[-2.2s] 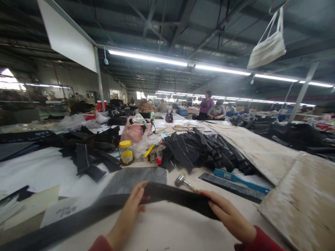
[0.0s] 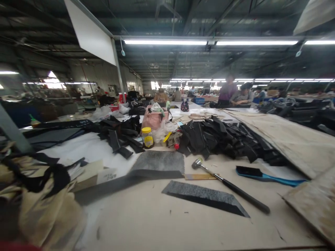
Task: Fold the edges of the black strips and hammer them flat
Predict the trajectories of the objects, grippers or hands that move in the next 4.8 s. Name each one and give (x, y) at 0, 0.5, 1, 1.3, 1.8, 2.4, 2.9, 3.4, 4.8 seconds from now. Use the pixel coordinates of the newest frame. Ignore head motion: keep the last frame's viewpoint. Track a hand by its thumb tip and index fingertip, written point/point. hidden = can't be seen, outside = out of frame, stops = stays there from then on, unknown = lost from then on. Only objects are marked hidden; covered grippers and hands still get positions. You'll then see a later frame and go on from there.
wide black strip with grey backing: (204, 197) (204, 197) (204, 197) (205, 194) (198, 201) (189, 201) stops
narrow black strip: (156, 174) (156, 174) (156, 174) (156, 174) (156, 174) (156, 174) (156, 174) (157, 168) (165, 164)
flat wooden spatula with metal tip: (200, 177) (200, 177) (200, 177) (200, 177) (201, 170) (200, 169) (192, 166) (205, 169) (205, 169)

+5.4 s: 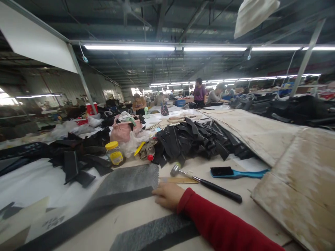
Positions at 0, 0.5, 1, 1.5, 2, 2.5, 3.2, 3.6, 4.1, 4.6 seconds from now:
wide black strip with grey backing: (157, 234) (157, 234) (164, 223) (163, 218) stops
narrow black strip: (126, 197) (156, 192) (163, 172) (182, 174) (155, 215) (152, 210) (158, 229) (160, 231) (156, 229) (154, 228)
right hand: (157, 202)/(152, 195) (170, 167)/(164, 202) (174, 170)/(169, 167) (184, 175)/(174, 167) (175, 208)/(163, 204) (182, 197)/(178, 196) (187, 214)/(183, 194) (187, 216)/(182, 196) (187, 215)/(181, 199) (189, 217)/(180, 203)

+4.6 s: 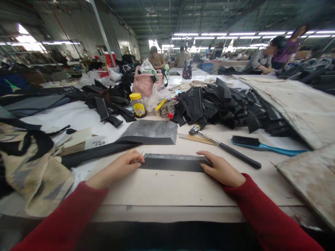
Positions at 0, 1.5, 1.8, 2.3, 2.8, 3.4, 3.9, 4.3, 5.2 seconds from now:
narrow black strip: (173, 164) (158, 163) (168, 164) stops
left hand: (141, 164)/(143, 163) (187, 165)/(192, 168) (205, 168)/(209, 169) (207, 171)/(212, 169) (207, 172)/(209, 167) (207, 172)/(207, 168) (207, 172)/(206, 167) (207, 171)/(207, 166) (206, 171)/(210, 169)
right hand: (204, 165)/(196, 154) (214, 170)/(208, 169) (225, 167)/(216, 164) (218, 169)/(209, 166) (214, 167)/(213, 168) (216, 168)/(216, 171) (211, 169)/(211, 168) (214, 172)/(208, 166) (221, 171)/(211, 168)

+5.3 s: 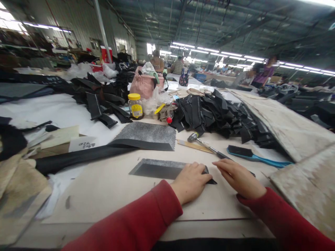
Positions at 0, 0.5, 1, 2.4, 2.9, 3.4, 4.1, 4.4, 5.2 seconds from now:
wide black strip with grey backing: (169, 165) (169, 161) (171, 163) (181, 163) (178, 163) (179, 159) (180, 163) (180, 163) (177, 163)
narrow black strip: (165, 172) (164, 172) (164, 172) (165, 172) (165, 171) (165, 172) (164, 174) (162, 174) (154, 174)
flat wooden spatula with metal tip: (195, 146) (189, 147) (229, 185) (236, 197) (223, 183) (215, 175) (234, 172) (232, 169) (232, 169)
left hand: (209, 181)/(212, 179) (208, 180)/(211, 180) (207, 179)/(212, 180) (205, 184)/(215, 183) (205, 186)/(214, 185) (207, 186)/(215, 185) (202, 176)/(207, 179) (199, 171)/(200, 167) (199, 170)/(199, 168)
right hand: (219, 169)/(210, 165) (198, 150)/(191, 147) (236, 193)/(224, 179) (246, 207)/(231, 191) (227, 189)/(218, 179) (218, 180)/(212, 174) (216, 173)/(209, 168) (213, 177)/(206, 174) (211, 174)/(203, 166)

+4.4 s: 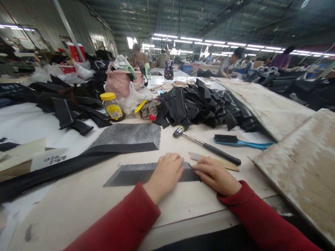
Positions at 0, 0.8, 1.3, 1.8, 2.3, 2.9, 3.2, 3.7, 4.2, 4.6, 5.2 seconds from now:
narrow black strip: (144, 178) (136, 179) (141, 175) (144, 174) (143, 173) (144, 173) (145, 173) (145, 173) (145, 173) (145, 174) (146, 176)
flat wooden spatula with metal tip: (216, 162) (216, 162) (216, 162) (216, 162) (216, 162) (216, 162) (216, 162) (216, 162) (216, 162) (216, 162) (202, 157)
left hand: (184, 168)/(185, 162) (184, 166)/(184, 164) (185, 167)/(184, 164) (184, 169)/(184, 171) (181, 172)/(187, 170) (183, 173)/(189, 171) (182, 173)/(190, 171) (182, 173)/(190, 172) (183, 173)/(190, 172) (183, 173)/(191, 170) (183, 183)/(193, 182)
right hand: (198, 172)/(191, 170) (196, 169)/(188, 162) (196, 168)/(190, 166) (193, 169)/(191, 171) (192, 169)/(188, 171) (192, 169)/(188, 171) (193, 168)/(189, 170) (194, 168)/(189, 171) (194, 168)/(189, 171) (193, 168)/(189, 171) (200, 161)/(196, 154)

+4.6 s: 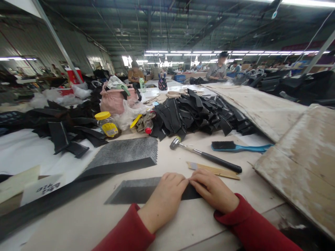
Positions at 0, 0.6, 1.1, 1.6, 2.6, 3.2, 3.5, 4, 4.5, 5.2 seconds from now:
wide black strip with grey backing: (150, 182) (153, 187) (149, 206) (155, 209) (154, 208) (155, 216) (155, 214) (149, 217) (145, 212) (143, 213)
narrow black strip: (142, 195) (143, 197) (138, 217) (138, 217) (139, 213) (159, 235) (160, 234) (151, 234) (146, 230) (143, 232)
flat wooden spatula with metal tip: (214, 171) (201, 169) (196, 175) (196, 219) (188, 195) (182, 200) (173, 192) (164, 192) (152, 187) (151, 178)
left hand: (183, 190)/(191, 185) (183, 201)/(193, 198) (180, 247)/(191, 229) (173, 248)/(190, 230) outside/(189, 230) (146, 234)/(154, 222) (144, 235)/(154, 223) (121, 221)/(135, 212) (121, 222)/(134, 213) (120, 222)/(133, 215)
right hand: (192, 182)/(189, 186) (200, 173)/(195, 166) (204, 180)/(191, 171) (198, 221)/(186, 210) (171, 213)/(167, 210) (165, 212)/(162, 209) (153, 206)/(151, 203) (147, 205)/(146, 201) (138, 199)/(138, 197) (128, 192)/(133, 191)

